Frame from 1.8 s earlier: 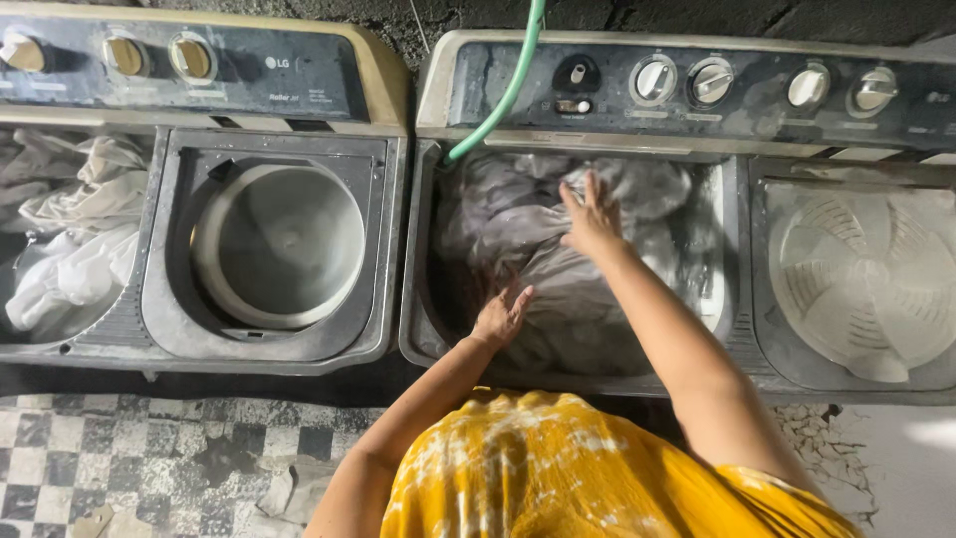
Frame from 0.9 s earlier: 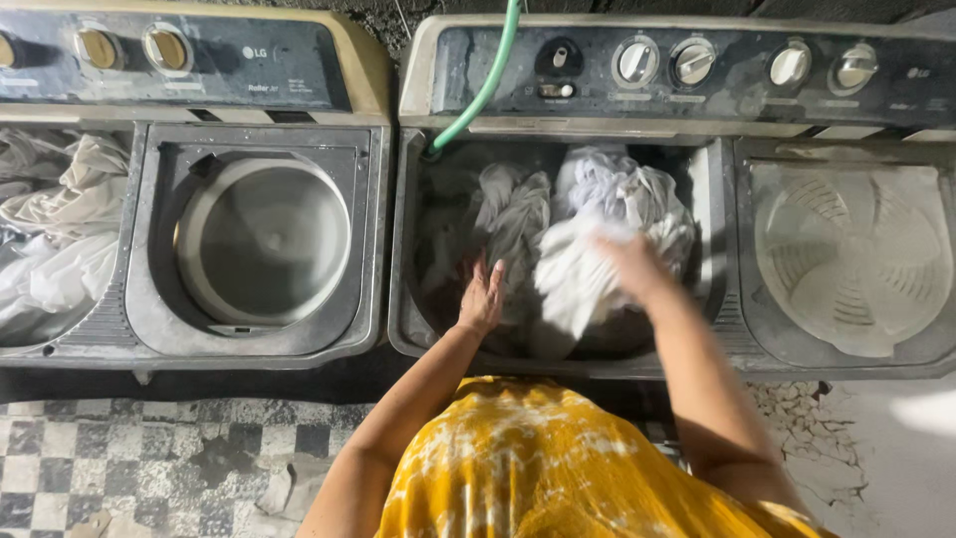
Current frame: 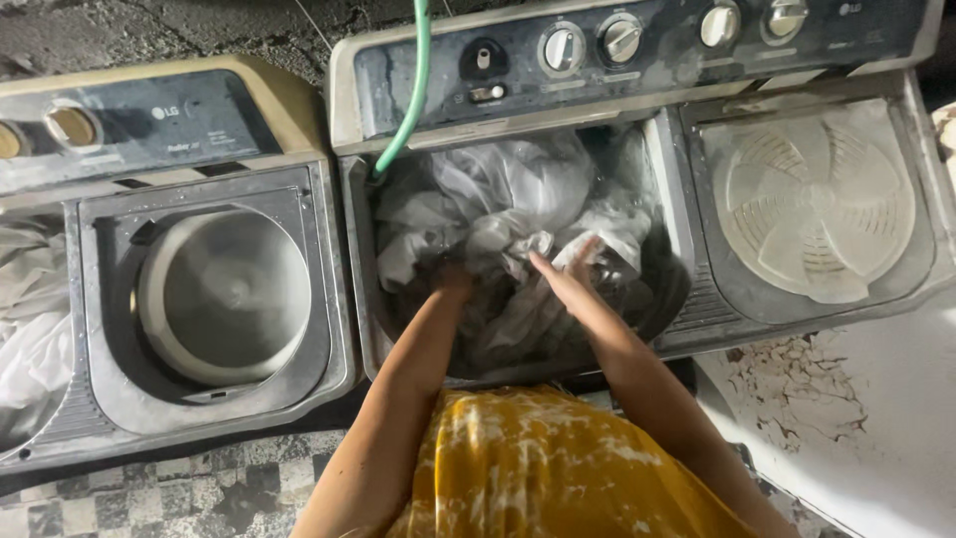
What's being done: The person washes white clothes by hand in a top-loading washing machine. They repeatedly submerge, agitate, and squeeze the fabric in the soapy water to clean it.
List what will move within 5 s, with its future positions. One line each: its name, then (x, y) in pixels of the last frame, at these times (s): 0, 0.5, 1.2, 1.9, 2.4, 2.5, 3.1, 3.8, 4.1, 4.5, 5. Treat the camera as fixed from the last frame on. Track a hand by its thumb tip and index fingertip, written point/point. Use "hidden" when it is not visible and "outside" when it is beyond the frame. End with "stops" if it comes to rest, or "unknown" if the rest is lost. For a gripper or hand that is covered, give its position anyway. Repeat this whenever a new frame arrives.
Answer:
bunch of wet white clothes: (515, 239) (503, 237) (508, 250) (499, 250) (534, 256) (536, 258) (554, 251) (525, 242) (523, 240) (543, 238) (524, 246)
left hand: (485, 276)/(466, 267) (521, 290)/(508, 282) (447, 244)/(431, 241) (555, 344)/(555, 348) (472, 219)/(482, 184) (464, 211)/(481, 175) (494, 330)/(485, 316) (445, 249)/(435, 227) (499, 316)/(496, 304) (581, 315)/(576, 284) (504, 344)/(503, 336)
right hand: (531, 269)/(591, 238) (552, 227)/(592, 207) (526, 300)/(571, 283) (523, 235)/(525, 225) (533, 292)/(571, 276) (520, 284)/(561, 273) (548, 267)/(554, 251) (583, 330)/(587, 320) (586, 314)/(609, 287) (575, 315)/(609, 287) (561, 252)/(587, 225)

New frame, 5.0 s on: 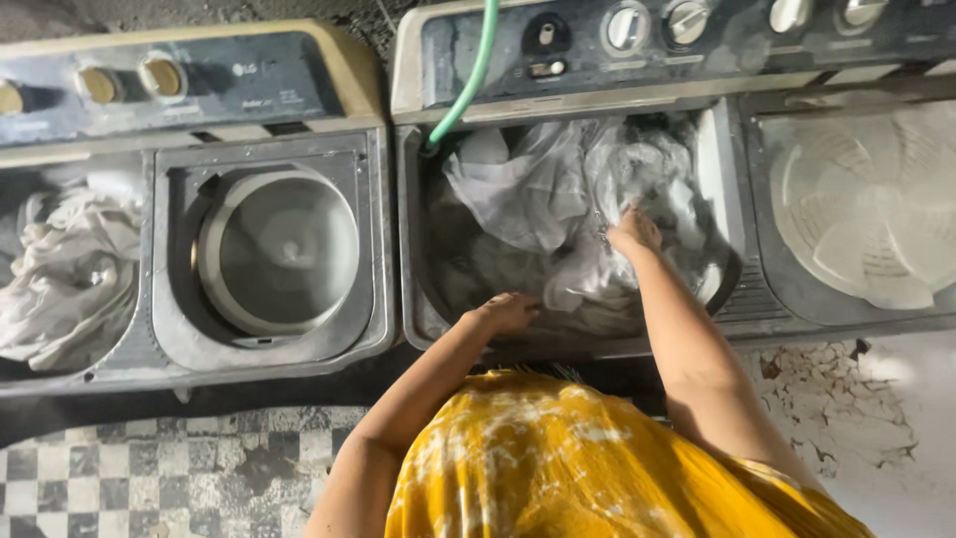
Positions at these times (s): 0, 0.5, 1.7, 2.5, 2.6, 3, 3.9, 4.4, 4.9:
left hand: (538, 312)/(537, 305) (515, 238)/(481, 208) (546, 265)/(540, 279) (513, 215)/(470, 197) (529, 227)/(480, 205) (529, 256)/(484, 235) (527, 256)/(500, 236) (524, 257)/(503, 238) (536, 265)/(513, 241)
right hand: (604, 227)/(633, 202) (525, 286)/(536, 272) (555, 270)/(559, 277) (644, 199)/(642, 146) (649, 212)/(650, 168) (582, 314)/(576, 301) (574, 292)/(570, 288) (597, 233)/(617, 190) (562, 291)/(566, 293)

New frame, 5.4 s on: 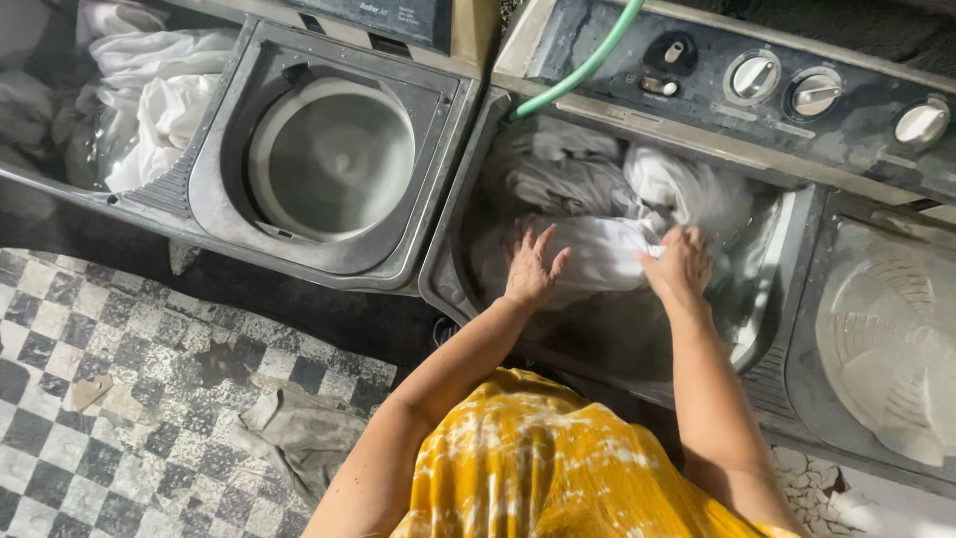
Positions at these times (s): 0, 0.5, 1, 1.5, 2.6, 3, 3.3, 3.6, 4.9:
bunch of wet white clothes: (612, 212) (622, 219) (643, 246) (619, 237) (596, 207) (608, 220) (600, 228) (596, 232) (630, 225)
left hand: (569, 254)/(553, 226) (566, 263)/(543, 239) (540, 228)/(517, 217) (574, 272)/(527, 225) (575, 317)/(569, 305) (598, 178)/(619, 153) (578, 186)/(560, 169) (550, 242)/(533, 235) (537, 252)/(535, 237)
right hand: (636, 256)/(665, 240) (596, 280)/(606, 273) (577, 295)/(590, 300) (690, 251)/(718, 245) (594, 220)/(602, 218) (654, 280)/(667, 269) (596, 296)/(636, 290) (599, 231)/(651, 246) (622, 196)/(679, 191)

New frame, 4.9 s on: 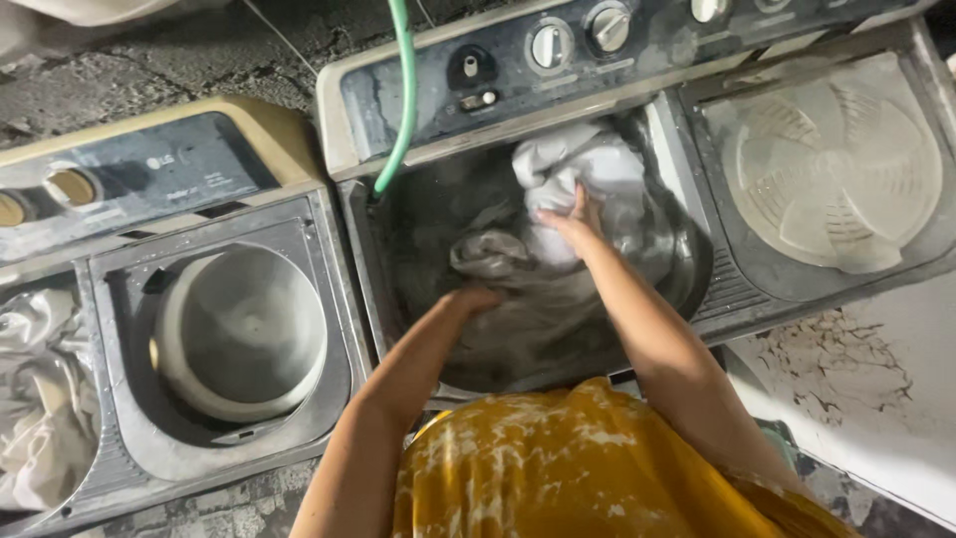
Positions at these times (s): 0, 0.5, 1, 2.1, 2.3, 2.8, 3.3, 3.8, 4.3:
bunch of wet white clothes: (560, 227) (546, 224) (535, 231) (542, 240) (552, 231) (558, 236) (530, 250) (547, 241) (530, 241)
left hand: (497, 297)/(488, 282) (512, 290)/(514, 306) (476, 258)/(479, 251) (463, 283)/(454, 248) (493, 303)/(482, 292) (525, 346)/(517, 338) (505, 352)/(490, 326) (540, 281)/(507, 261) (502, 267)/(470, 245)
right hand: (537, 212)/(583, 176) (507, 291)/(508, 279) (554, 287)/(565, 287) (548, 311)/(579, 291) (540, 250)/(572, 264) (544, 270)/(561, 248) (462, 240)/(467, 234) (604, 244)/(615, 188) (572, 327)/(577, 330)

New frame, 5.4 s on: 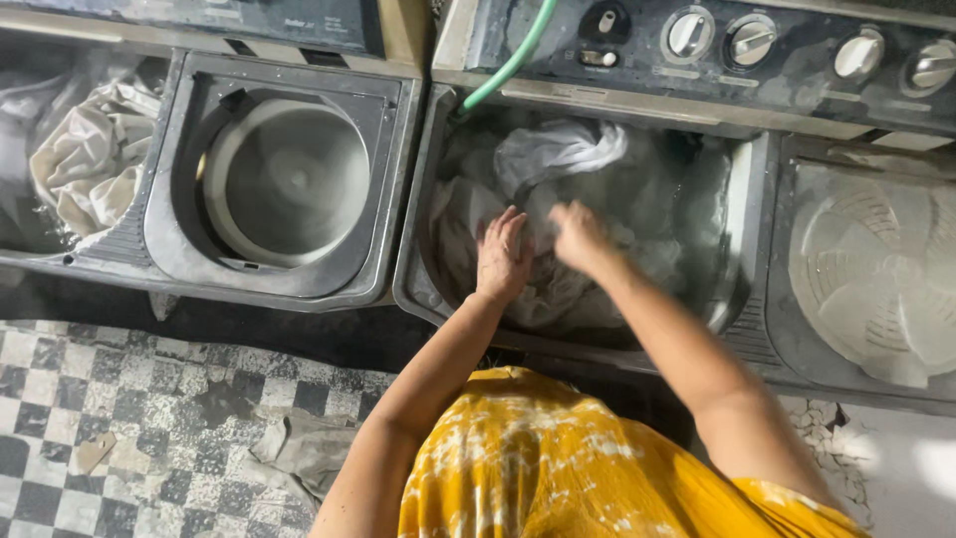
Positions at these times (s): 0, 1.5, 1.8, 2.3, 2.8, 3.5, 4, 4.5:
bunch of wet white clothes: (545, 217) (563, 195) (594, 197) (599, 206) (584, 195) (588, 183) (586, 212) (570, 209)
left hand: (530, 243)/(521, 215) (531, 257)/(529, 231) (545, 251)/(526, 210) (551, 255)/(533, 207) (551, 258)/(537, 214) (554, 230)/(538, 169) (514, 207)/(503, 167) (544, 283)/(534, 281)
right hand: (567, 233)/(555, 218) (606, 208)/(601, 174) (618, 246)/(621, 241) (587, 292)/(588, 285) (584, 246)/(615, 241) (620, 236)/(631, 236) (597, 311)/(634, 283) (605, 221)/(631, 202)

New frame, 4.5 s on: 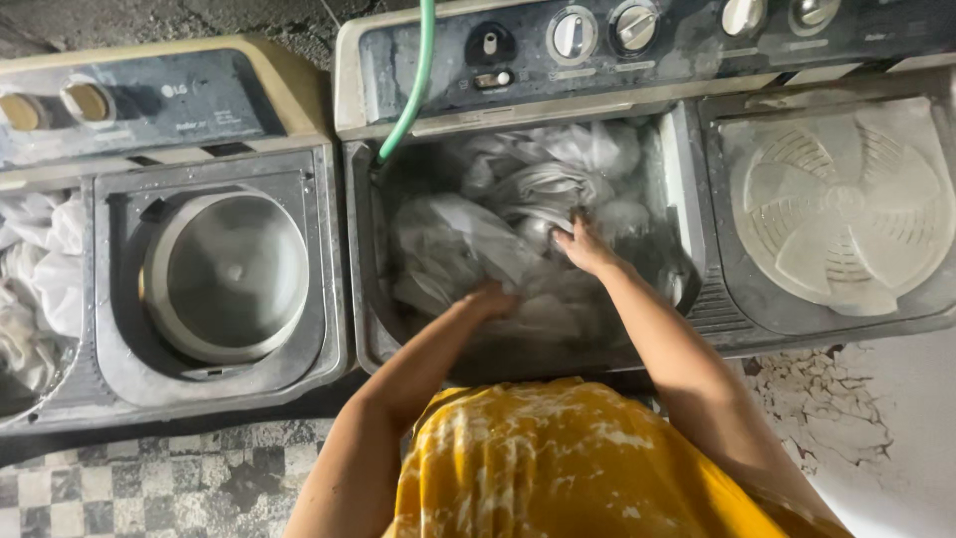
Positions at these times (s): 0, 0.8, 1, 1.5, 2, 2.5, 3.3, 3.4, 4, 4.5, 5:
bunch of wet white clothes: (520, 227) (536, 231) (535, 222) (533, 225) (544, 220) (534, 216) (528, 245) (529, 249) (506, 248) (517, 237) (526, 219)
left hand: (517, 304)/(508, 304) (453, 227)/(438, 198) (472, 269)/(459, 254) (586, 330)/(570, 334) (480, 232)/(488, 193) (536, 329)/(528, 328) (456, 264)/(435, 226) (436, 256)/(422, 218) (517, 337)/(515, 322) (459, 288)/(453, 240) (477, 278)/(474, 254)
right hand: (554, 231)/(575, 205) (540, 290)/(569, 260) (529, 250)/(577, 230) (529, 212)/(540, 210) (525, 296)/(547, 273) (541, 258)/(571, 221) (573, 312)/(565, 292) (579, 304)/(598, 260) (559, 234)/(572, 233) (507, 330)/(515, 308) (560, 250)/(557, 220)

